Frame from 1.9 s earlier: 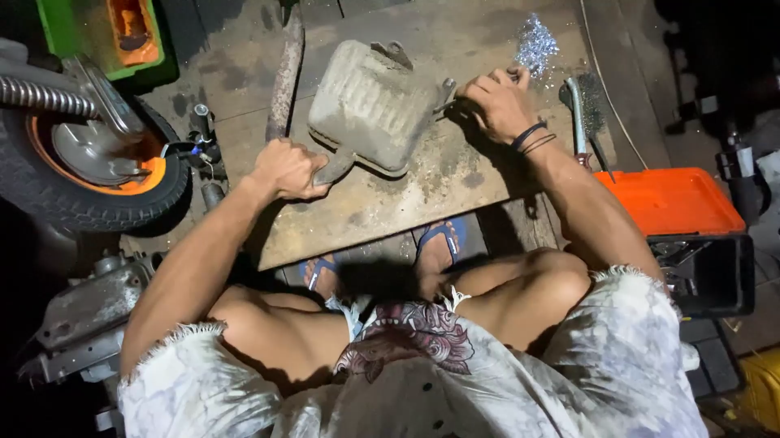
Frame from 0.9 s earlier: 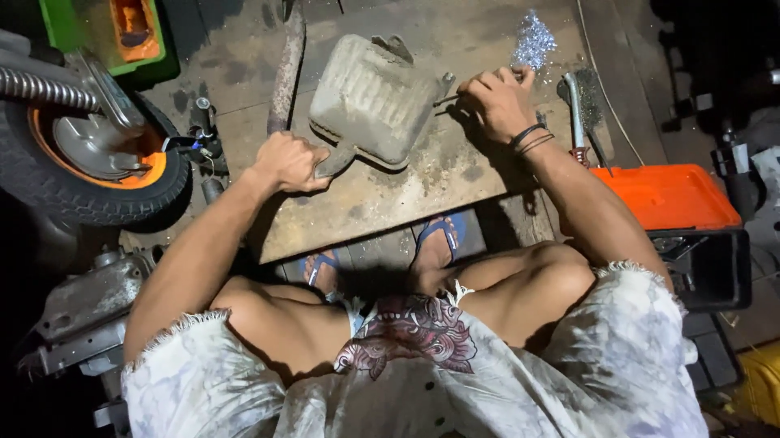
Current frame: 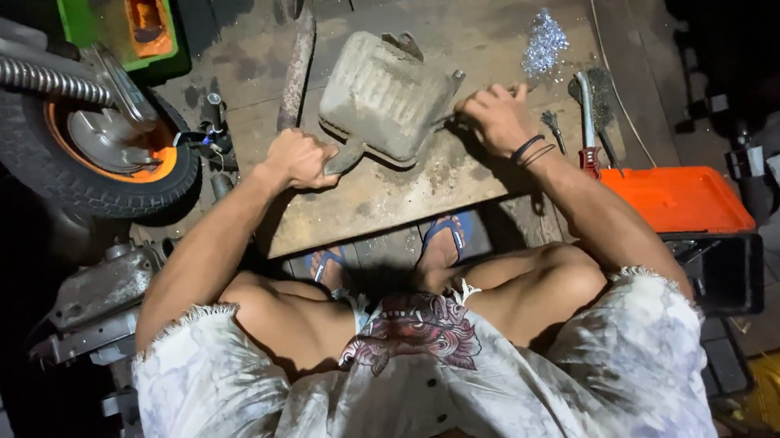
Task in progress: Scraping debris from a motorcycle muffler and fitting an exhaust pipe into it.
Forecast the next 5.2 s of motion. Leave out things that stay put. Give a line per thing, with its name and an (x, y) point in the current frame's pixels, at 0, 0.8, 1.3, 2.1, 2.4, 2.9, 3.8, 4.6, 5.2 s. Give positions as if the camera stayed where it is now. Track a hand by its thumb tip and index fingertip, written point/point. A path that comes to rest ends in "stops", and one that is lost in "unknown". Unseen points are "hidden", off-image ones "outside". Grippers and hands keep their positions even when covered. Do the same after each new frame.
flat dark metal scraping file: (457, 116) (441, 139) (453, 122) (457, 121) (475, 91) (475, 94) (479, 85) (471, 98) (469, 93)
left hand: (333, 176)/(318, 155) (333, 178)/(317, 156) (332, 179)/(316, 158) (335, 173)/(319, 154) (320, 165)/(314, 144) (324, 168)/(314, 147) (334, 167)/(315, 147) stops
right hand: (469, 117)/(458, 107) (452, 134)/(452, 134) (470, 130)/(461, 115) (464, 117)/(467, 113) (480, 79)/(493, 74) (442, 106)/(456, 98) (450, 98)/(473, 102) (445, 106)/(461, 104) (456, 101)/(464, 95)

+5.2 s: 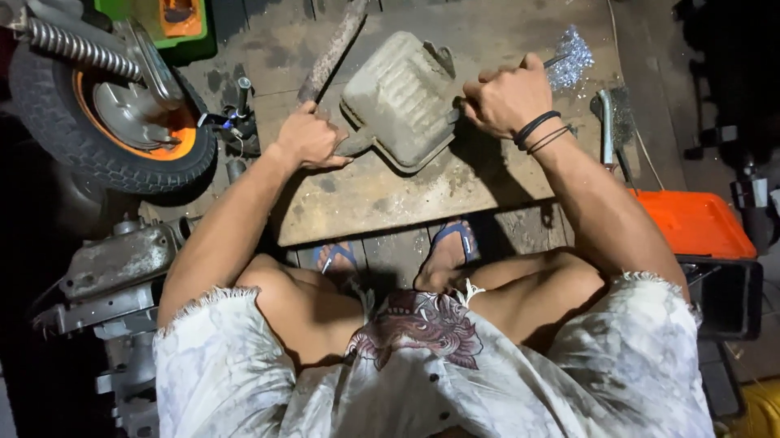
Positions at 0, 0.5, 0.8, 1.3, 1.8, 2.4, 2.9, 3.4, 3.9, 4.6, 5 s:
dusty metal muffler with curved exhaust pipe: (399, 103) (397, 101) (399, 102) (399, 102) (397, 102) (407, 92) (405, 89) (405, 93) (406, 88) stops
flat dark metal scraping file: (490, 95) (494, 92) (498, 82) (487, 98) (468, 120) (452, 135) (408, 111) (445, 133) (405, 112) (441, 132) (406, 117)
left hand: (347, 159)/(330, 139) (345, 158)/(333, 136) (343, 158)/(327, 138) (345, 158)/(328, 138) (346, 162)/(325, 143) (365, 174)/(349, 159) stops
right hand: (476, 102)/(485, 97) (461, 96)/(481, 94) (473, 85)/(493, 82) (440, 111)/(456, 103) (427, 129)/(441, 127) (473, 152)/(455, 132) (430, 123)/(410, 103) (471, 149)/(452, 135) (426, 127)/(406, 109) (466, 147)/(440, 129) (424, 129)/(402, 115)

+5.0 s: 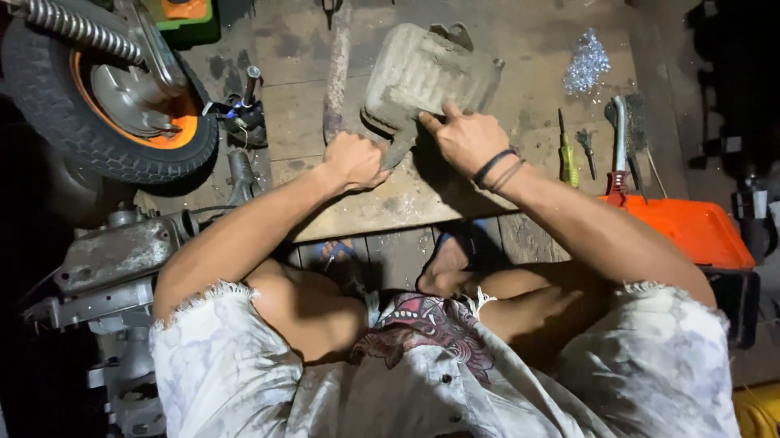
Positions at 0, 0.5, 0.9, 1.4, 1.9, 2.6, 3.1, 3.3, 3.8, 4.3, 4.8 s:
dusty metal muffler with curved exhaust pipe: (428, 85) (428, 90) (428, 83) (429, 72) (425, 85) (428, 79) (427, 86) (429, 83) (429, 78) (417, 85) (443, 75)
flat dark metal scraping file: (427, 117) (460, 135) (441, 129) (395, 98) (454, 140) (380, 111) (473, 148) (461, 140) (403, 113) (457, 92) (514, 95)
left hand: (384, 173)/(366, 158) (383, 172)/(362, 160) (384, 169)/(362, 157) (386, 164)/(364, 156) (382, 170)/(360, 158) (385, 171)/(367, 158) (384, 169)/(362, 158) (385, 169)/(365, 152) (387, 170)/(366, 158) (377, 166)/(373, 139) (417, 120)/(399, 102)
right hand: (444, 130)/(422, 114) (482, 149)/(462, 131) (462, 142)/(440, 127) (417, 111)/(399, 91) (473, 153)/(452, 138) (396, 118)/(375, 104) (494, 160)/(478, 151) (482, 153)/(463, 142) (421, 124)/(400, 111) (471, 106)/(468, 78) (527, 99)/(531, 91)

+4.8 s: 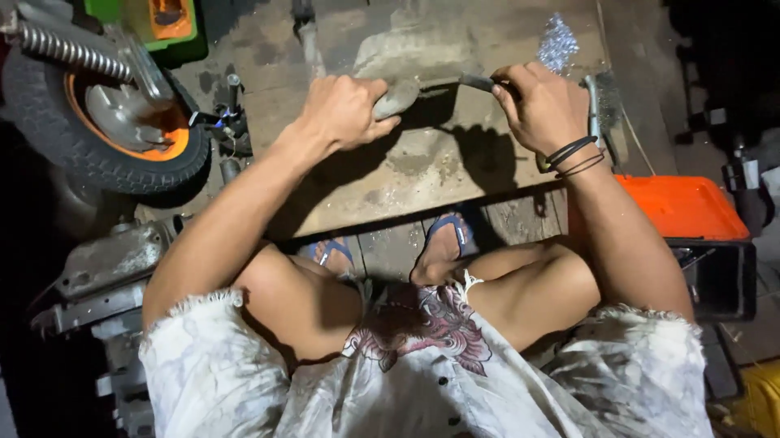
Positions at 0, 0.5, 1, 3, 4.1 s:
flat dark metal scraping file: (485, 84) (495, 70) (481, 76) (459, 79) (438, 94)
left hand: (390, 116)/(369, 98) (402, 124)/(384, 94) (403, 122)/(383, 98) (400, 124)/(384, 98) (401, 148)/(380, 130)
right hand: (498, 87)/(502, 78) (509, 59)/(518, 62) (494, 66)/(504, 70) (461, 71)/(470, 69) (444, 84)/(456, 75)

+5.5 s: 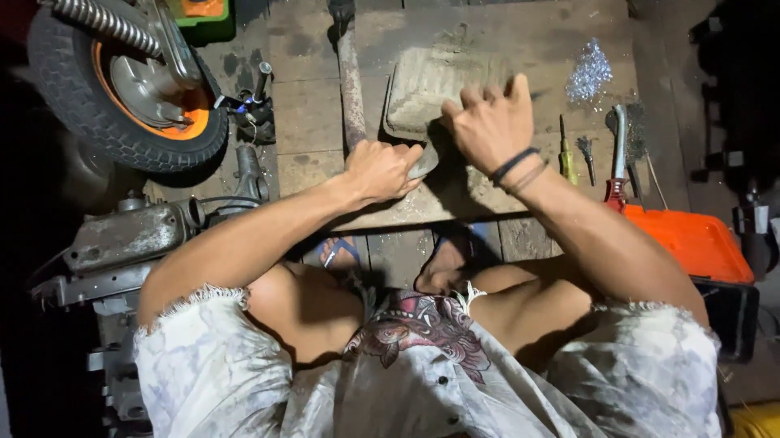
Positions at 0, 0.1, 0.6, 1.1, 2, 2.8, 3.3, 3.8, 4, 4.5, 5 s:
flat dark metal scraping file: (445, 125) (484, 119) (477, 124) (430, 129) (433, 140) (423, 135) (486, 103) (482, 108) (483, 106) (484, 104) (499, 83)
left hand: (417, 178)/(406, 154) (417, 178)/(406, 157) (419, 176)/(409, 155) (419, 178)/(409, 157) (419, 184)/(409, 164) (420, 180)/(405, 164) (423, 179)/(405, 157) (403, 186)/(412, 151) (406, 186)/(394, 129) (409, 191)/(397, 160) (411, 185)/(390, 156)
right hand: (454, 110)/(465, 113) (458, 116)/(464, 118) (451, 116)/(454, 117) (442, 121)/(446, 122) (446, 132)/(444, 134) (439, 130)/(436, 133) (458, 106)/(467, 115) (442, 120)/(457, 113) (454, 107)/(471, 110) (446, 110)/(460, 115) (503, 87)/(508, 72)

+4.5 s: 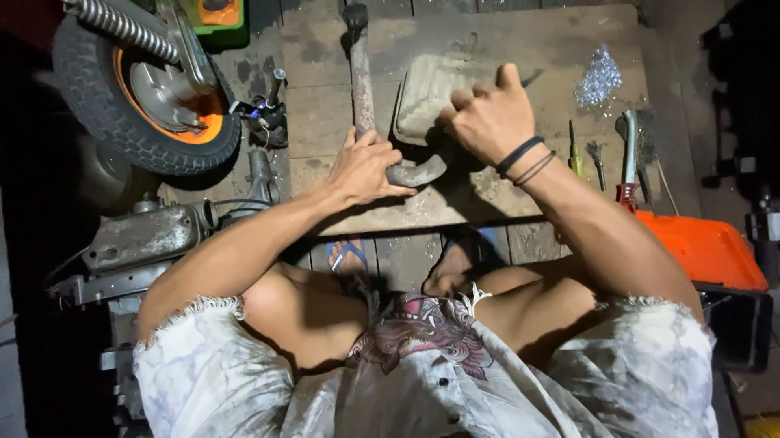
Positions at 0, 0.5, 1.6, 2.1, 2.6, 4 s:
dusty metal muffler with curved exhaust pipe: (439, 94) (449, 98) (459, 86) (461, 83) (458, 97) (454, 101)
flat dark metal scraping file: (485, 107) (499, 86) (508, 96) (518, 104) (516, 119) (488, 130)
left hand: (411, 194)/(400, 164) (413, 187)/(393, 159) (437, 139)/(406, 128) (435, 152)/(418, 125) (434, 172)/(418, 153) (437, 187)/(422, 164)
right hand: (447, 113)/(461, 118) (504, 91)/(508, 76) (511, 93)/(528, 96) (532, 101)/(536, 90) (527, 110)/(520, 108) (506, 130)/(497, 119)

